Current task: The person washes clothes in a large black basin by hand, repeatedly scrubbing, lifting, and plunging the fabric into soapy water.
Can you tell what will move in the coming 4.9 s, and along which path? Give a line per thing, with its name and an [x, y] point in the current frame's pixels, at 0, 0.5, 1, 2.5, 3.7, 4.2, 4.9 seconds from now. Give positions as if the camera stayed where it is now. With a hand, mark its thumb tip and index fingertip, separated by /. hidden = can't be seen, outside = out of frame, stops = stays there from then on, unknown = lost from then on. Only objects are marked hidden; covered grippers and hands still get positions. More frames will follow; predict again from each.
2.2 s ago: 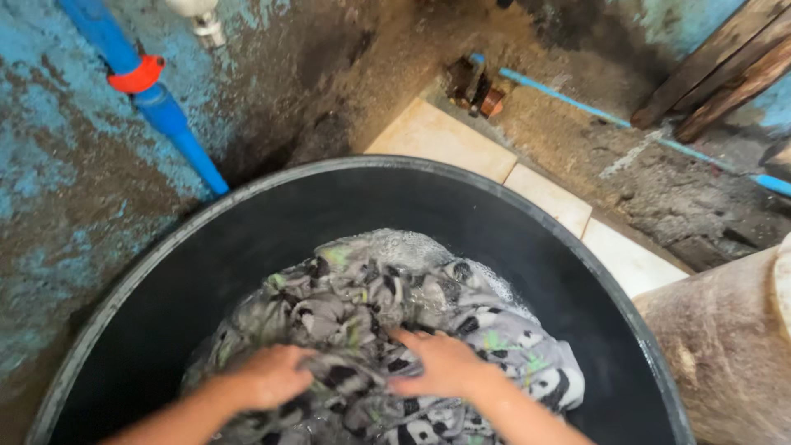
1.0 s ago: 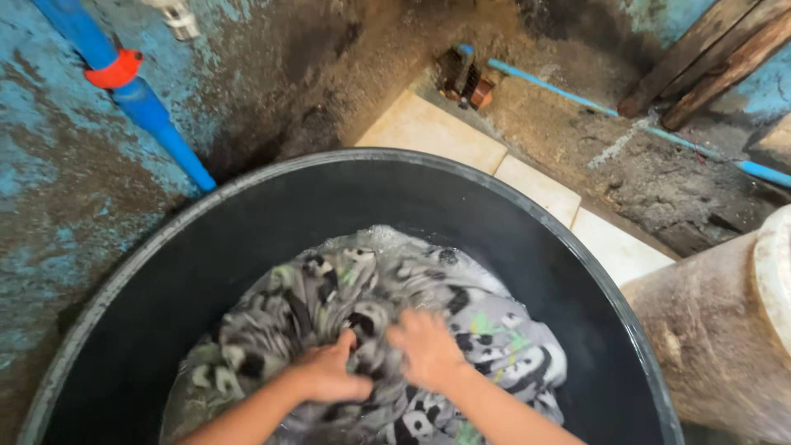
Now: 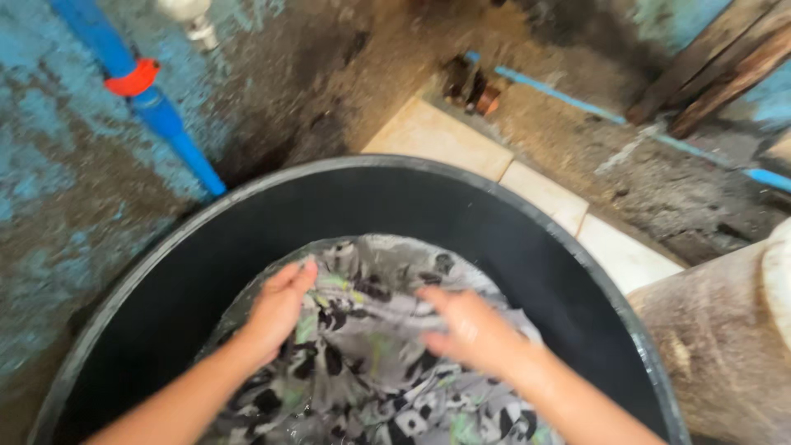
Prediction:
grey panda-print cloth: [368, 346] [382, 350] [377, 341] [381, 349] [387, 341] [384, 338] [371, 354]
left hand: [309, 268]/[315, 269] [271, 319]/[249, 274] [335, 409]/[365, 381] [384, 312]/[380, 309] [348, 268]/[348, 271] [433, 398]/[404, 315] [296, 307]/[291, 279]
right hand: [427, 344]/[413, 292] [452, 282]/[459, 253] [408, 436]/[406, 396] [423, 321]/[434, 291] [514, 246]/[505, 256] [497, 286]/[496, 271] [475, 373]/[501, 379]

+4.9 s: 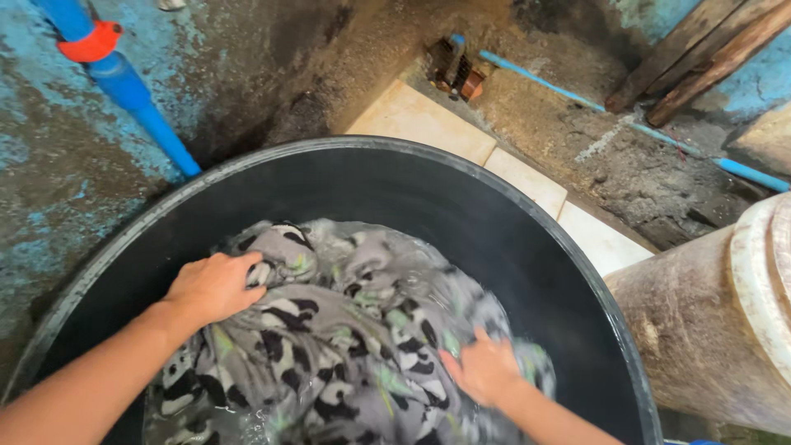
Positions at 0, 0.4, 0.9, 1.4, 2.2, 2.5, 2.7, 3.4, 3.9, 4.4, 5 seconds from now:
grey panda-print cloth: [340, 340] [326, 324] [317, 317] [316, 307] [317, 310] [317, 315] [311, 310] outside outside outside [329, 337]
left hand: [262, 293]/[257, 264] [366, 409]/[390, 342] [370, 341]/[373, 324] [378, 306]/[369, 282] [381, 328]/[367, 289] [373, 326]/[366, 297] [383, 363]/[368, 304] [424, 310]/[497, 337] [350, 338]/[400, 341] outside [281, 324]/[245, 276]
right hand: [444, 358]/[469, 364] [467, 391]/[477, 383] [408, 323]/[435, 294] [404, 303]/[418, 299] [425, 319]/[423, 288] [431, 360]/[460, 306] [431, 386]/[466, 351] outside/[522, 434] [495, 337]/[481, 348] [731, 405]/[747, 411] [538, 376]/[519, 344]

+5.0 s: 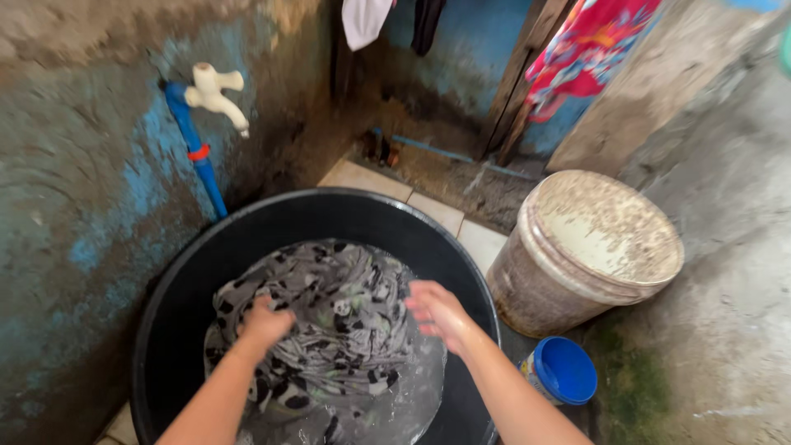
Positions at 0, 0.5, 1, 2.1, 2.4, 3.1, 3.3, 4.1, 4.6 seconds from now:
grey panda-print cloth: [319, 324] [309, 333] [326, 333] [318, 315] [326, 323] [327, 334] [321, 334] [332, 338] [316, 323]
left hand: [290, 316]/[265, 296] [319, 382]/[297, 342] [372, 410]/[370, 377] [251, 375]/[265, 369] [327, 386]/[327, 365] [340, 389]/[346, 372] [371, 353]/[383, 358] [321, 383]/[312, 379] [338, 348]/[344, 350]
right hand: [419, 296]/[413, 289] [385, 378]/[397, 367] [436, 311]/[427, 308] [383, 369]/[378, 349] [383, 423]/[386, 369] [333, 351]/[345, 357] [381, 316]/[393, 329] [390, 412]/[412, 383] [335, 374]/[331, 366]

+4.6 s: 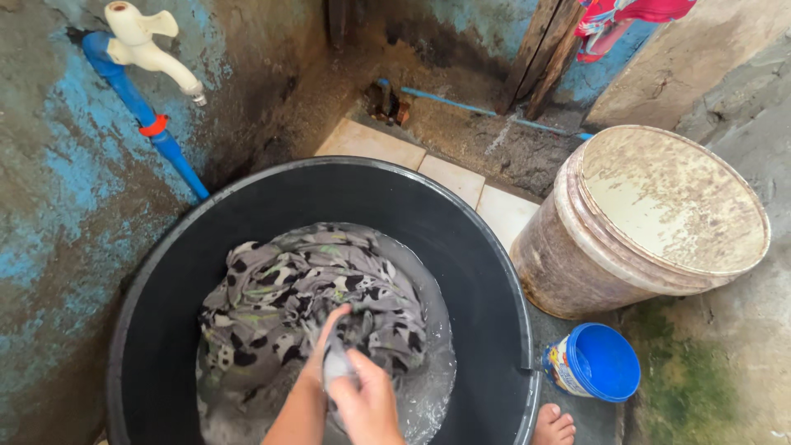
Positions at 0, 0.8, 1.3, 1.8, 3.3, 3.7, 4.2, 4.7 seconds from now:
grey panda-print cloth: [315, 315] [346, 328] [341, 317] [329, 326] [293, 318] [323, 320] [305, 313] [328, 332]
left hand: [343, 339]/[351, 340] [319, 280]/[338, 282] [226, 234]/[276, 245] [338, 382]/[333, 377] [431, 282]/[440, 272] [307, 252]/[326, 258] [366, 297]/[381, 320] [305, 265]/[316, 273]
right hand: [335, 380]/[330, 368] [463, 262]/[464, 267] [394, 212]/[377, 201] [409, 397]/[423, 364] [439, 364]/[400, 363] [395, 291]/[388, 288] [351, 303]/[366, 318] [416, 318]/[409, 319]

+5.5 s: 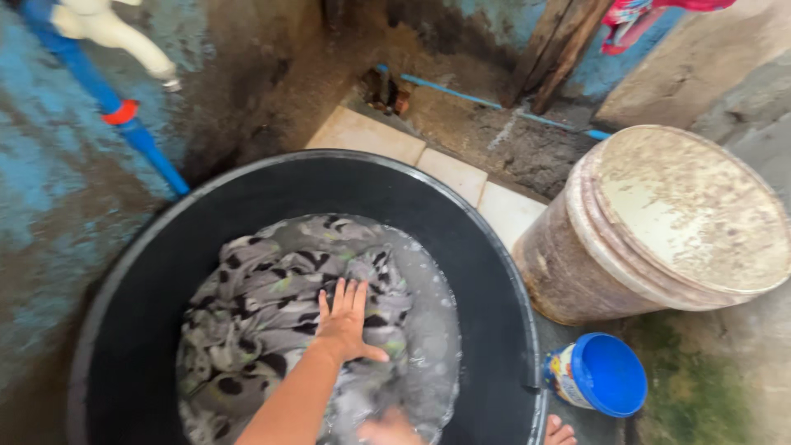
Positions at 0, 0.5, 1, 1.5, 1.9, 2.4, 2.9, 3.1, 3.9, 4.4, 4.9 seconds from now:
grey panda-print cloth: [297, 315] [297, 330] [317, 348] [314, 328] [313, 304] [315, 311] [321, 308] [313, 316] [322, 310] [323, 317] [330, 311]
left hand: [384, 360]/[360, 279] outside/[374, 415] [271, 426]/[305, 382] [372, 219]/[389, 224] [301, 346]/[291, 317] [383, 400]/[337, 358] [371, 418]/[357, 382] [329, 332]/[326, 302] [327, 347]/[309, 354] [382, 376]/[391, 353] [317, 396]/[257, 408]
right hand: [393, 400]/[417, 379] [415, 364]/[429, 370] [408, 289]/[406, 285] [425, 291]/[423, 293] [349, 400]/[345, 341] [472, 250]/[453, 235] [379, 350]/[384, 351] [400, 292]/[393, 291] [332, 438]/[357, 404] [420, 369]/[405, 375] [465, 298]/[469, 306]

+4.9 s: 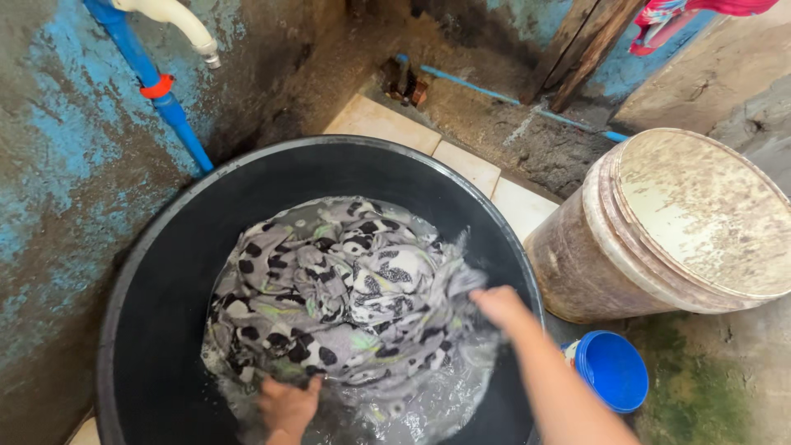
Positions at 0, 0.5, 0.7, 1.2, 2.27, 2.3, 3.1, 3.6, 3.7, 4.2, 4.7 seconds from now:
grey panda-print cloth: [340, 297] [332, 297] [332, 286] [325, 305] [335, 290] [338, 287] [322, 301] [335, 293] [346, 296] [385, 203] [342, 294]
left hand: [323, 378]/[264, 386] [318, 321]/[344, 336] [336, 286]/[347, 269] [350, 292]/[371, 304] [313, 351]/[275, 285] [314, 355]/[280, 289] [353, 288]/[379, 301] [380, 300]/[382, 305] [366, 281]/[362, 280] [206, 147]/[197, 76] [293, 280]/[270, 234]
right hand: [472, 292]/[475, 299] [350, 364]/[341, 355] [296, 334]/[331, 351] [373, 288]/[377, 297] [350, 381]/[385, 342] [345, 387]/[378, 349] [322, 336]/[337, 330] [409, 285]/[424, 304] [448, 265]/[466, 267] outside [417, 243]/[436, 249]

